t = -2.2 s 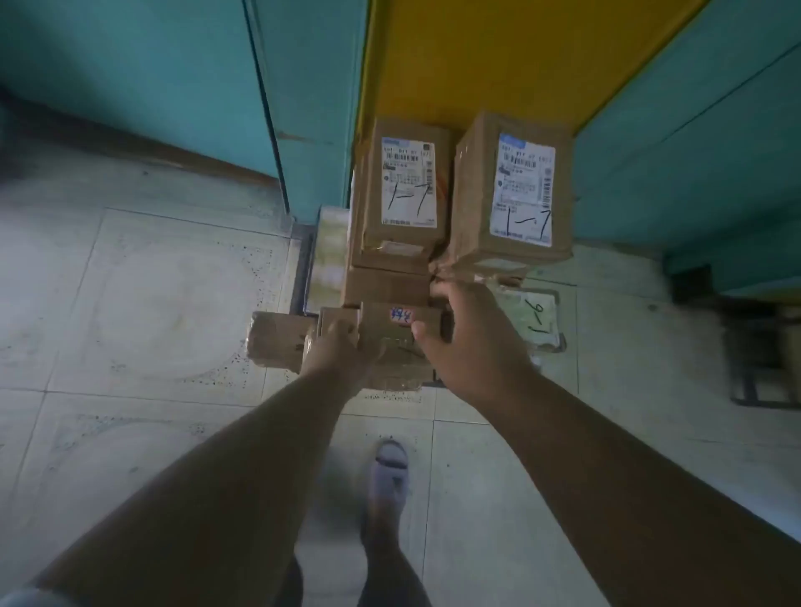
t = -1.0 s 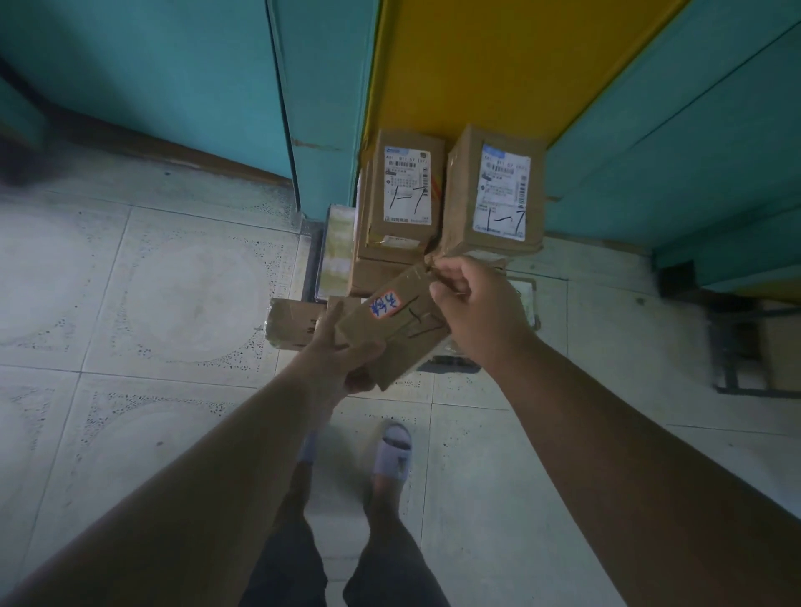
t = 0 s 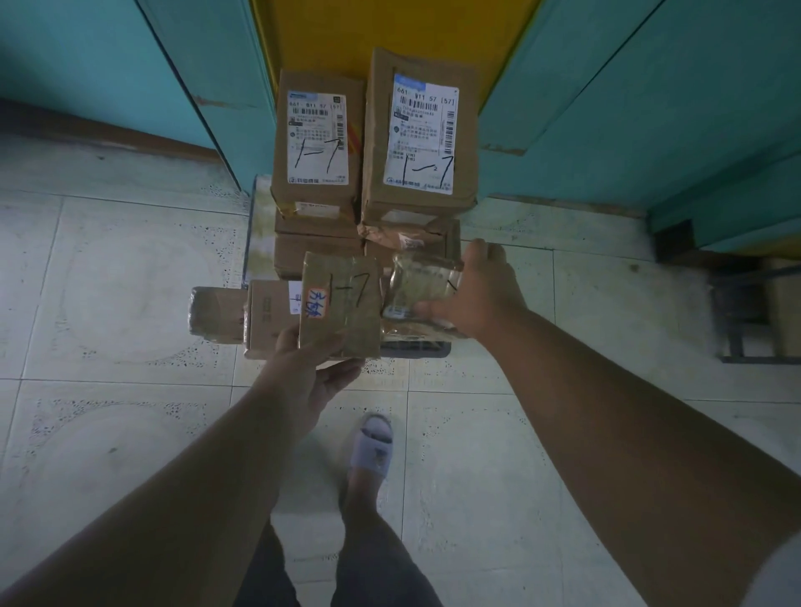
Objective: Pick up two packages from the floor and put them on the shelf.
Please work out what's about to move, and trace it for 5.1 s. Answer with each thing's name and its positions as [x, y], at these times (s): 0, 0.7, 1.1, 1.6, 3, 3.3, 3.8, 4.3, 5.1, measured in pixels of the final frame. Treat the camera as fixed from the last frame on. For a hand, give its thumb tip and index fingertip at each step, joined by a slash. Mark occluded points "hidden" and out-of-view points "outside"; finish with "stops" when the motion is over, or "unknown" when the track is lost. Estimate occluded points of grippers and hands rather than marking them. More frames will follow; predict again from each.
small taped brown box with red-edged sticker, marked 1-7: [340, 304] [290, 343] hidden hidden outside outside outside outside outside
small taped box with yellowish label, marked 1-6: [425, 293] [486, 285] [756, 358] outside outside outside hidden hidden hidden
left hand: [350, 341]/[331, 322] [316, 356]/[316, 322] [475, 406]/[492, 370] outside outside outside outside outside outside
right hand: [412, 311]/[465, 254] [538, 283]/[550, 262] outside outside outside outside unknown

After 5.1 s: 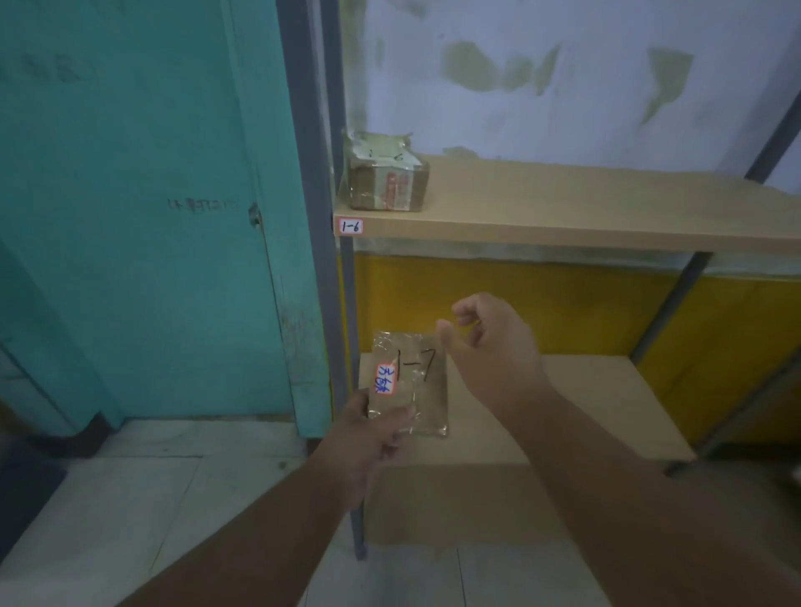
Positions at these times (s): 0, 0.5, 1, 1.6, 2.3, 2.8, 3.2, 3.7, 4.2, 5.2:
small taped brown box with red-edged sticker, marked 1-7: [409, 382] [423, 392] [396, 416] [383, 422] [389, 415] stops
left hand: [417, 410]/[404, 398] [438, 419]/[420, 403] [406, 438]/[399, 431] [388, 438]/[371, 440] outside outside outside outside outside outside
right hand: [439, 320]/[450, 311] [434, 370]/[437, 348] [402, 397]/[404, 383] [394, 410]/[396, 396] outside/[24, 568] outside outside outside outside outside

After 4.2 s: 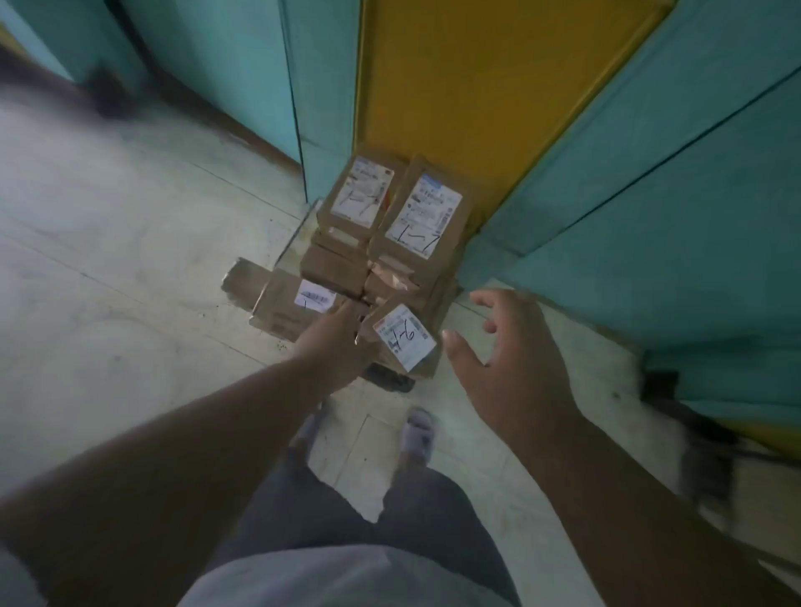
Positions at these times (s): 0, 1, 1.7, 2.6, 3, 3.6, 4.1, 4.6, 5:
small box with red-topped white label, marked 1-6: [402, 337] [363, 352] [259, 349] [238, 357] [275, 370] [683, 550] outside outside outside
flat brown mailer box with barcode sticker: [300, 307] [300, 307] [307, 308] [303, 308] [401, 341] outside outside outside outside
left hand: [379, 337]/[368, 314] [360, 358]/[334, 335] [244, 343]/[252, 336] [216, 352]/[221, 345] [246, 374]/[258, 354] outside outside outside unknown
right hand: [445, 335]/[470, 297] [399, 366]/[392, 355] [326, 337]/[326, 311] [305, 324]/[317, 307] [411, 385]/[434, 365] outside outside outside outside

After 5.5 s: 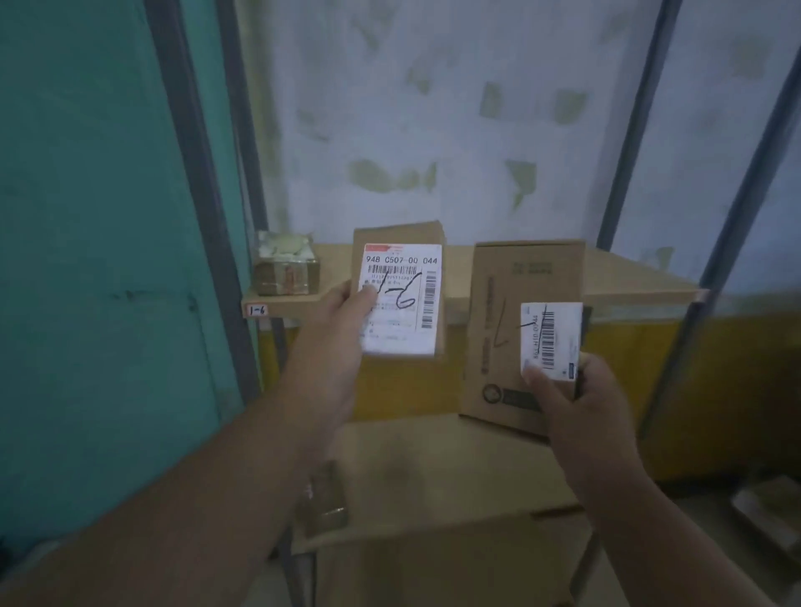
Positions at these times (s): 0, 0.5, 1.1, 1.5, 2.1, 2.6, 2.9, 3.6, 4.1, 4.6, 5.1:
small box with red-topped white label, marked 1-6: [399, 292] [379, 242] [371, 259] [373, 258] [376, 256] [376, 256] hidden hidden hidden hidden hidden
flat brown mailer box with barcode sticker: [523, 338] [486, 233] [479, 239] [460, 259] [344, 421] [376, 491] [398, 462] [384, 465] [387, 456] [342, 501] hidden
left hand: [376, 294]/[391, 290] [370, 198]/[355, 220] [384, 198]/[368, 192] [388, 196]/[398, 191] [288, 497]/[232, 440] [355, 564]/[334, 550] [384, 508]/[360, 508] [388, 511]/[368, 516] [388, 520]/[367, 518] outside outside
right hand: [531, 367]/[541, 355] [495, 262]/[505, 257] [485, 260]/[487, 256] [484, 278]/[489, 256] [371, 368]/[369, 311] [393, 454]/[396, 433] [404, 444]/[403, 429] [388, 462]/[386, 437] [391, 483]/[383, 464] outside outside

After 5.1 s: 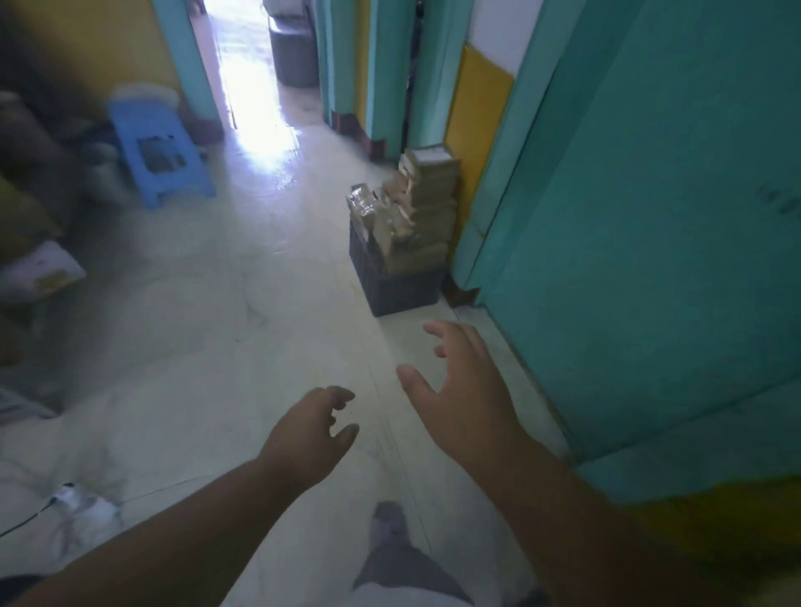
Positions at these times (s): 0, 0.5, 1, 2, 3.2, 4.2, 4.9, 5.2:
brown box with blue-topped white label, marked 1-7: [431, 165] [431, 165] [431, 165] [431, 165] [397, 120] [404, 94] [426, 107] [424, 143]
brown box with crumpled end and black-and-white label, marked 1-7: hidden hidden hidden hidden [428, 167] [426, 91] [402, 75] [392, 127]
left hand: [356, 428]/[351, 395] [290, 225]/[279, 204] [350, 134]/[350, 122] [419, 139]/[411, 150] [381, 110]/[381, 122] [385, 87]/[387, 96] [404, 88]/[408, 94] [402, 119]/[405, 126]
right hand: [400, 361]/[423, 314] [304, 148]/[322, 127] [377, 86]/[395, 77] [422, 119]/[437, 119] [404, 164]/[432, 170] [414, 99]/[428, 101] [392, 62]/[417, 86] [385, 113]/[407, 140]

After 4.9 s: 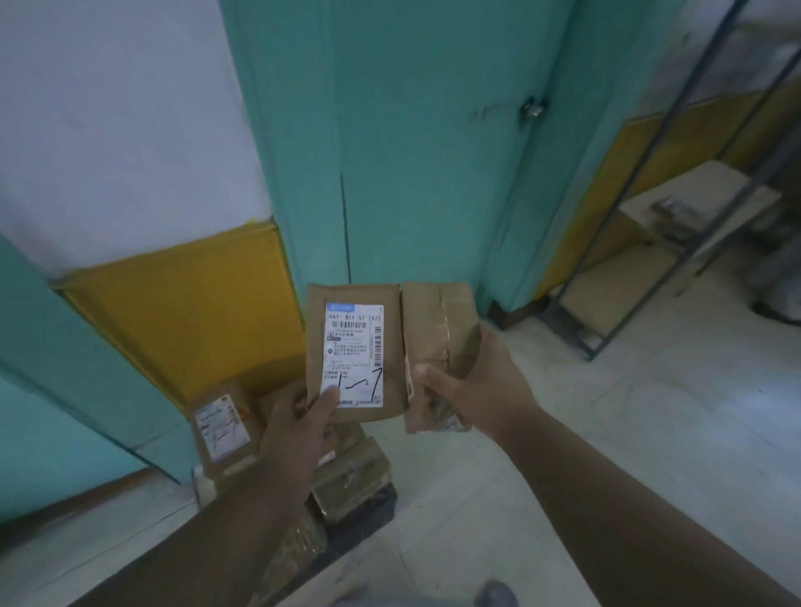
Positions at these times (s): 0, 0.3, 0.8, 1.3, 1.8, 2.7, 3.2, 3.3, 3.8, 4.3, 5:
brown box with blue-topped white label, marked 1-7: [355, 352] [480, 344] [653, 320] outside outside outside [750, 184] [743, 184] [720, 195] [722, 196] [742, 182]
brown box with crumpled end and black-and-white label, marked 1-7: [441, 353] [580, 357] outside outside outside outside outside outside [792, 151] [795, 150] [772, 167]
left hand: [333, 386]/[328, 384] [466, 371]/[460, 371] [654, 332]/[624, 335] outside outside outside [765, 189]/[761, 197] [758, 189]/[754, 197] [737, 198]/[729, 209] [741, 209]/[729, 210] [770, 186]/[751, 181]
right hand: [412, 373]/[454, 329] [574, 366]/[608, 331] outside outside outside outside outside outside outside/[790, 145] outside/[786, 149] [785, 160]/[778, 164]

